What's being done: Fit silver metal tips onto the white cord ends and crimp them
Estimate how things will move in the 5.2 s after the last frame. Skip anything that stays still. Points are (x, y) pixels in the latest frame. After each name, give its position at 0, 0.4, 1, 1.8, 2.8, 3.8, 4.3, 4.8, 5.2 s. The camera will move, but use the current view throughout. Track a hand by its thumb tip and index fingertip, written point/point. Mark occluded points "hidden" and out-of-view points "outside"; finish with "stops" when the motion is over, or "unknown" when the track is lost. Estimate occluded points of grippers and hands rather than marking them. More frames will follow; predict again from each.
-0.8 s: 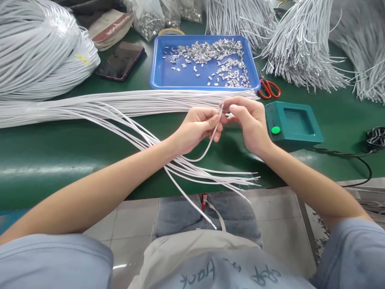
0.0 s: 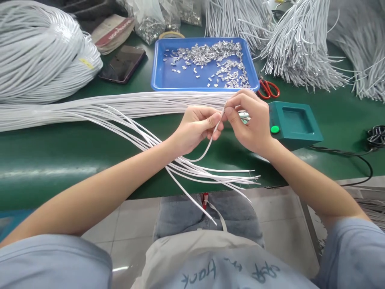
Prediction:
white cord: (210, 144) (202, 141) (205, 141) (208, 144) (213, 148) (213, 146) hidden hidden hidden
small clear plastic connector clip: (242, 116) (235, 112) (227, 108) (230, 116) (234, 120) (239, 119) (237, 121) stops
teal box with green button: (293, 124) (293, 124) (293, 124) (293, 124) (293, 124) (279, 129) (292, 126) stops
left hand: (237, 115)/(223, 130) (216, 116)/(213, 118) (230, 109)/(222, 119) (218, 117)/(222, 121) (224, 126)/(223, 118) (226, 128)/(229, 115) (229, 166)/(231, 170) (186, 99)/(190, 104) (207, 105)/(207, 109)
right hand: (225, 109)/(226, 121) (222, 120)/(226, 126) (227, 108)/(215, 107) (228, 113)/(227, 114) (241, 125)/(243, 126) (270, 89)/(258, 102) (206, 139)/(201, 146) (205, 145)/(198, 150) (203, 144)/(199, 151)

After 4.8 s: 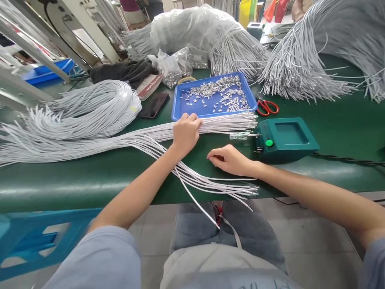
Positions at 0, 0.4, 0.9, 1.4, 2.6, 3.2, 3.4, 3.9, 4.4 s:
small clear plastic connector clip: (239, 136) (239, 136) (236, 136) (233, 136) (231, 137) (235, 135) stops
left hand: (197, 124)/(200, 126) (210, 128)/(211, 130) (227, 138)/(223, 141) (225, 141)/(224, 143) (229, 150)/(226, 146) (228, 143)/(225, 143) (229, 144)/(226, 143) (230, 145)/(226, 145) (227, 145)/(228, 145)
right hand: (212, 158)/(207, 163) (211, 158)/(208, 164) (225, 135)/(219, 130) (221, 137)/(220, 126) (222, 134)/(228, 126) (228, 132)/(229, 130) (225, 133)/(229, 128) (224, 135)/(227, 131) (227, 130)/(225, 122)

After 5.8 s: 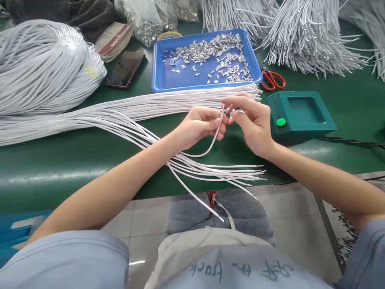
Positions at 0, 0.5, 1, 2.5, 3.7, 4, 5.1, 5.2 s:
small clear plastic connector clip: (237, 112) (232, 115) (230, 116) (242, 112) (234, 102) (230, 114) (239, 114) (239, 114)
left hand: (232, 123)/(228, 126) (230, 121)/(226, 124) (231, 121)/(226, 124) (234, 121)/(225, 126) (224, 116)/(224, 121) (224, 120)/(222, 129) (234, 121)/(235, 110) (233, 122)/(234, 110)
right hand: (231, 111)/(218, 106) (229, 104)/(225, 108) (226, 108)/(232, 117) (226, 114)/(234, 121) (228, 106)/(224, 113) (224, 114)/(227, 120) (246, 120)/(253, 119) (246, 120)/(252, 119)

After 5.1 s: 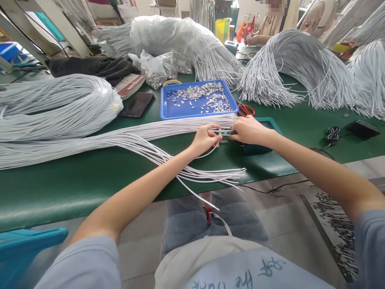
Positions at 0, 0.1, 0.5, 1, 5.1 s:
white cord: (212, 150) (212, 150) (212, 151) (212, 152) (214, 163)
right hand: (231, 137)/(236, 136) (231, 137)/(235, 136) (231, 137)/(238, 137) (239, 121)/(230, 121) (201, 156)/(193, 158)

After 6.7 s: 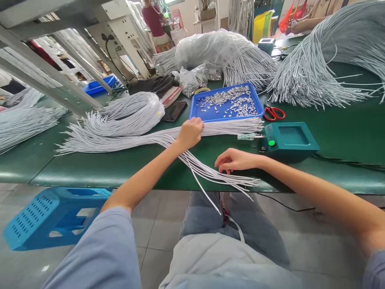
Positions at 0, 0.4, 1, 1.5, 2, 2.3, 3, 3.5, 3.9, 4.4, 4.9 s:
small clear plastic connector clip: (246, 137) (246, 137) (233, 140) stops
left hand: (198, 128)/(201, 130) (246, 172)/(237, 179) (229, 141)/(229, 142) (229, 142)/(227, 144) (231, 145)/(228, 146) (231, 145)/(228, 145) (232, 146)/(229, 146) (232, 145)/(229, 145) (233, 147)/(230, 146) (229, 141)/(229, 146) (231, 143)/(230, 148)
right hand: (221, 170)/(216, 171) (221, 160)/(219, 162) (225, 139)/(227, 130) (225, 139)/(228, 138) (225, 138)/(229, 130) stops

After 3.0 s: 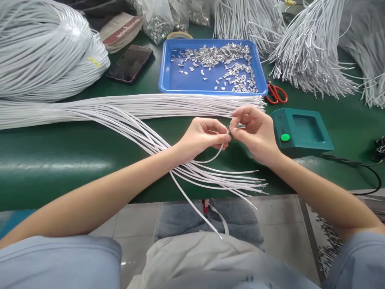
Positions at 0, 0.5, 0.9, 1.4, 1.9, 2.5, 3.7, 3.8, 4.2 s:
left hand: (238, 141)/(227, 137) (238, 139)/(228, 136) (239, 142)/(229, 138) (236, 134)/(229, 138) (240, 138)/(230, 142) (235, 130)/(227, 135) (240, 132)/(228, 138) (239, 131)/(228, 138) (241, 137)/(228, 141)
right hand: (230, 129)/(231, 119) (228, 130)/(232, 117) (228, 129)/(233, 118) (231, 126)/(232, 111) (228, 128)/(232, 115) (238, 125)/(233, 114) (232, 118)/(235, 128) (232, 117)/(231, 124) (227, 130)/(230, 134)

